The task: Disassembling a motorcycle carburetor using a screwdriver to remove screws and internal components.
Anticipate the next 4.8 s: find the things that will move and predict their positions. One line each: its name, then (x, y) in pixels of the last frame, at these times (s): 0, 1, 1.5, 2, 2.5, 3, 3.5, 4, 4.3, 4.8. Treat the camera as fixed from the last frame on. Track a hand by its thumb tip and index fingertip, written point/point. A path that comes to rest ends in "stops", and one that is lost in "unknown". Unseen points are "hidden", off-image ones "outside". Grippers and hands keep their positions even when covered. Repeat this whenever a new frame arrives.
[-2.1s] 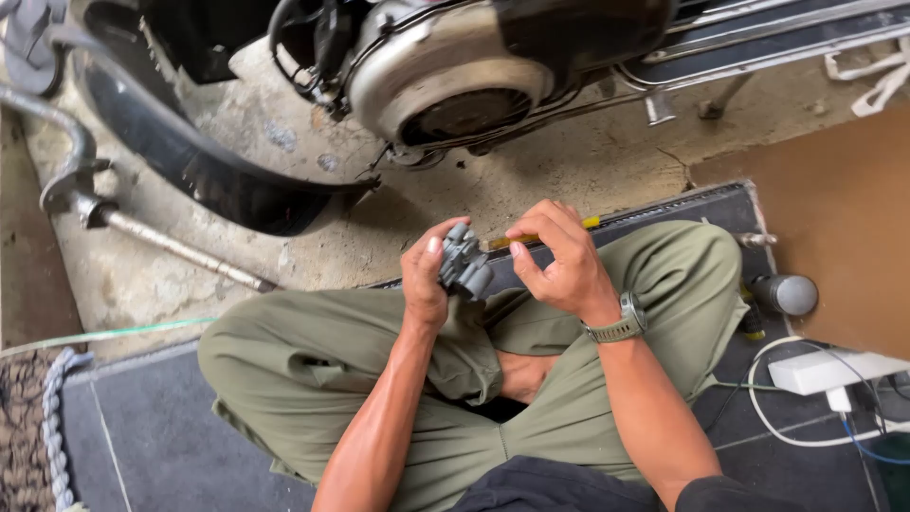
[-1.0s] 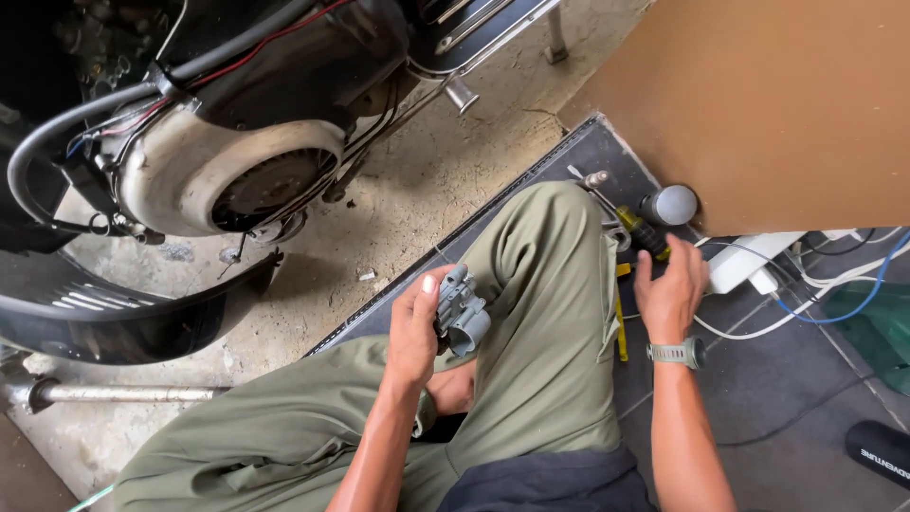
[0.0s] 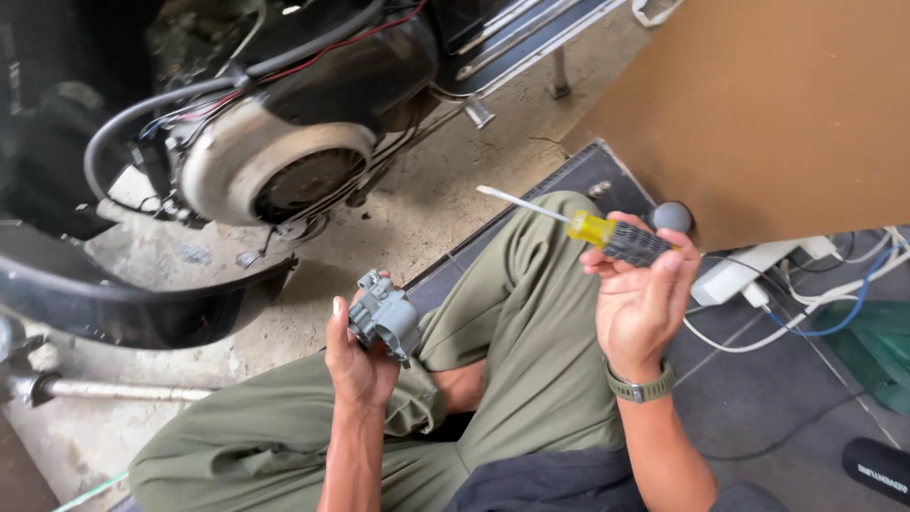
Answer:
gray metal carburetor: (384, 316) (320, 316) stops
yellow and black handled screwdriver: (587, 228) (422, 243) (422, 244) (424, 247) (421, 253) (420, 256) (426, 253) (422, 247) (410, 244) (415, 244)
left hand: (335, 305)/(381, 277) (267, 314)/(314, 295) (267, 315)/(310, 300) (263, 315)/(306, 300) (259, 314)/(304, 299) (264, 314)/(306, 293) (267, 317)/(309, 293) (263, 321)/(312, 294) (264, 319)/(306, 296) (275, 319)/(313, 298)
right hand: (680, 259)/(667, 235) (445, 177)/(422, 193) (410, 207)/(417, 185) (445, 182)/(402, 196) (413, 216)/(408, 195) (423, 195)/(402, 197) (425, 197)/(409, 197) (437, 189)/(397, 197) (430, 192)/(401, 195) (416, 213)/(407, 203)

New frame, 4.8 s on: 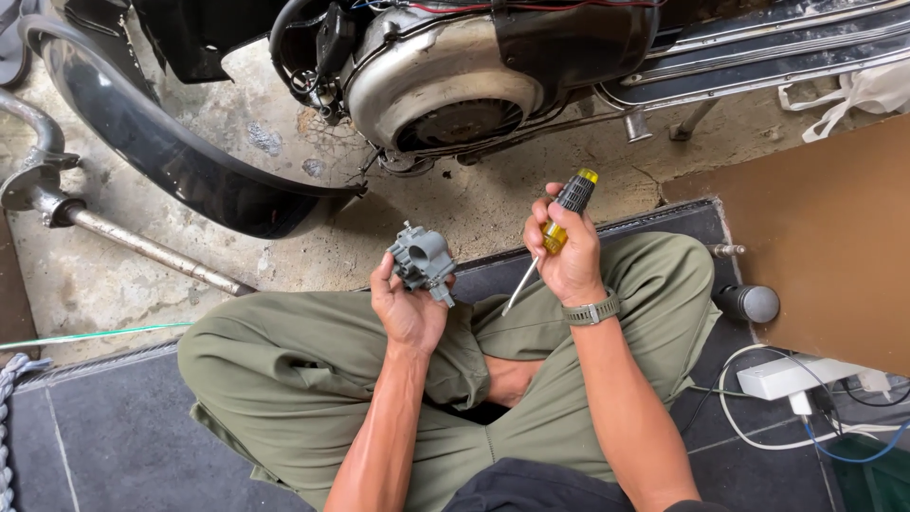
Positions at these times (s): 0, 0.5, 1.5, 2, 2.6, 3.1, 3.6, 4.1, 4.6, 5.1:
gray metal carburetor: (422, 262) (431, 263) (441, 267) (450, 271) (444, 261) (431, 260) (427, 260) (425, 261) (429, 255) (433, 264)
yellow and black handled screwdriver: (555, 235) (562, 221) (580, 220) (580, 221) (590, 239) (569, 301) (554, 306) (544, 307) (545, 307) (524, 314)
left hand: (384, 250)/(424, 244) (401, 245)/(429, 234) (391, 253)/(419, 228) (401, 255)/(433, 227) (398, 246)/(427, 244) (379, 242)/(434, 235) (373, 242)/(434, 234) (376, 243)/(432, 233) (396, 244)/(425, 241) (404, 241)/(433, 244)
right hand: (558, 203)/(550, 189) (590, 199)/(575, 193) (615, 212)/(591, 198) (614, 210)/(588, 204) (622, 233)/(609, 210) (572, 317)/(602, 281) (542, 314)/(582, 286) (528, 317)/(567, 286) (534, 318)/(567, 288) (509, 329)/(537, 297)

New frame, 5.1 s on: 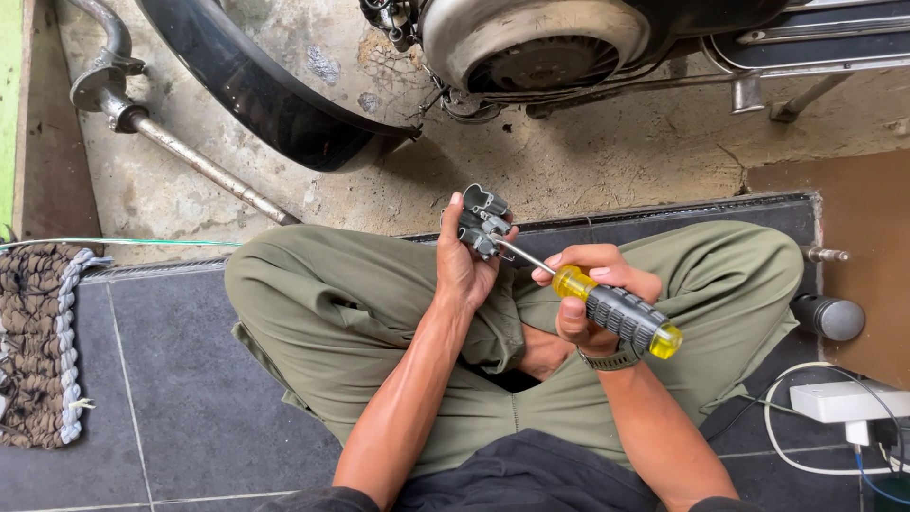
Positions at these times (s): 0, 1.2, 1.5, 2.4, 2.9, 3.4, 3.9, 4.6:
gray metal carburetor: (485, 222) (493, 229) (492, 228) (497, 230) stops
yellow and black handled screwdriver: (586, 292) (578, 298) (576, 296) (576, 292) (554, 300) (535, 320) (546, 294) (562, 259)
left hand: (459, 193)/(488, 201) (470, 202)/(506, 208) (469, 202)/(506, 207) (471, 201)/(508, 209) stops
right hand: (567, 305)/(603, 274) (551, 305)/(591, 284) (551, 302)/(589, 282) (564, 309)/(589, 278) (560, 319)/(579, 309) (529, 342)/(544, 335) (540, 313)/(602, 293) (518, 269)/(565, 219)

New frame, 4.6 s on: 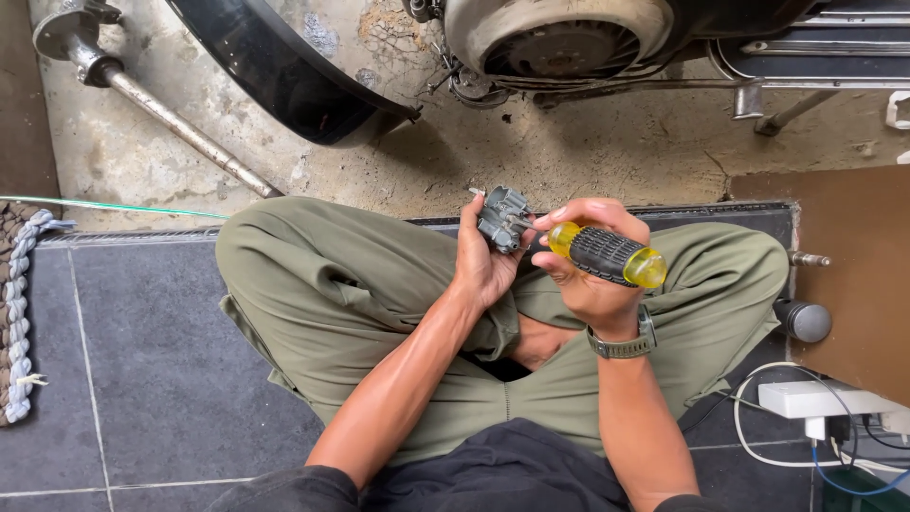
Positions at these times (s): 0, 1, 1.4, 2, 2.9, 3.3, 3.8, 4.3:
yellow and black handled screwdriver: (583, 246) (597, 232) (586, 232) (597, 225) (580, 231) (591, 225) (591, 234) (586, 231)
left hand: (479, 190)/(517, 203) (499, 194)/(524, 214) stops
right hand: (536, 254)/(589, 205) (545, 222)/(563, 224) (543, 226)/(544, 227) (549, 218)/(561, 222) (538, 227)/(559, 209) (540, 226)/(552, 212) (537, 228)/(559, 215) (540, 227)/(553, 223)

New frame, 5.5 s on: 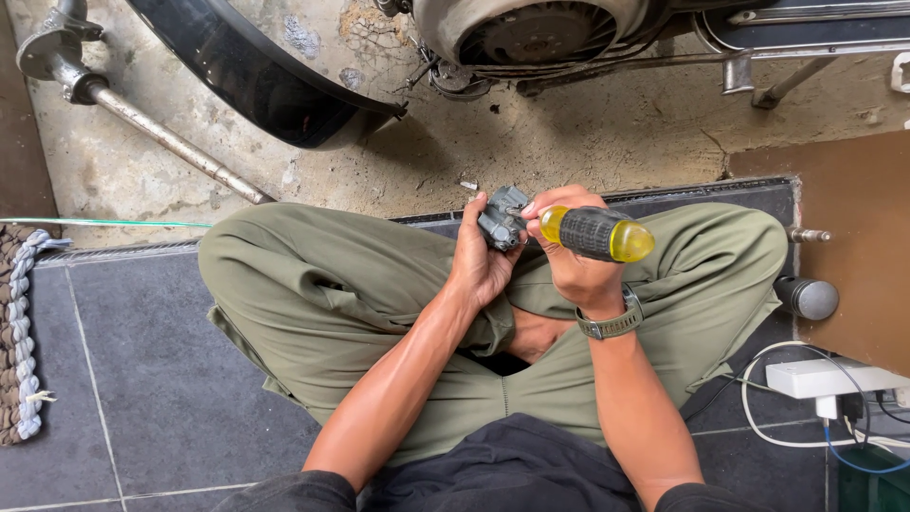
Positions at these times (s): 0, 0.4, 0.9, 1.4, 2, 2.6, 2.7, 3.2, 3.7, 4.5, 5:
gray metal carburetor: (503, 218) (502, 216) (502, 216) (449, 190) (441, 191) (459, 195) (460, 196) (478, 201) (483, 202) stops
yellow and black handled screwdriver: (574, 228) (567, 223) (576, 225) (547, 191) (534, 226) (528, 236) (529, 235) (545, 236) stops
left hand: (484, 188)/(508, 206) (484, 187)/(508, 206) (483, 186)/(507, 204) (415, 171)/(444, 177) (409, 171)/(438, 180) (429, 171)/(457, 184) (431, 170)/(460, 184) (452, 175)/(470, 189) (467, 174)/(472, 189) stops
right hand: (527, 220)/(547, 216) (525, 220)/(537, 217) (528, 220)/(538, 219) (559, 199)/(553, 194) (552, 229)/(554, 226) (528, 246)/(526, 216) (527, 249)/(527, 214) (546, 191)/(540, 173) (506, 209)/(506, 205) (508, 217)/(510, 203) (515, 215)/(512, 213)

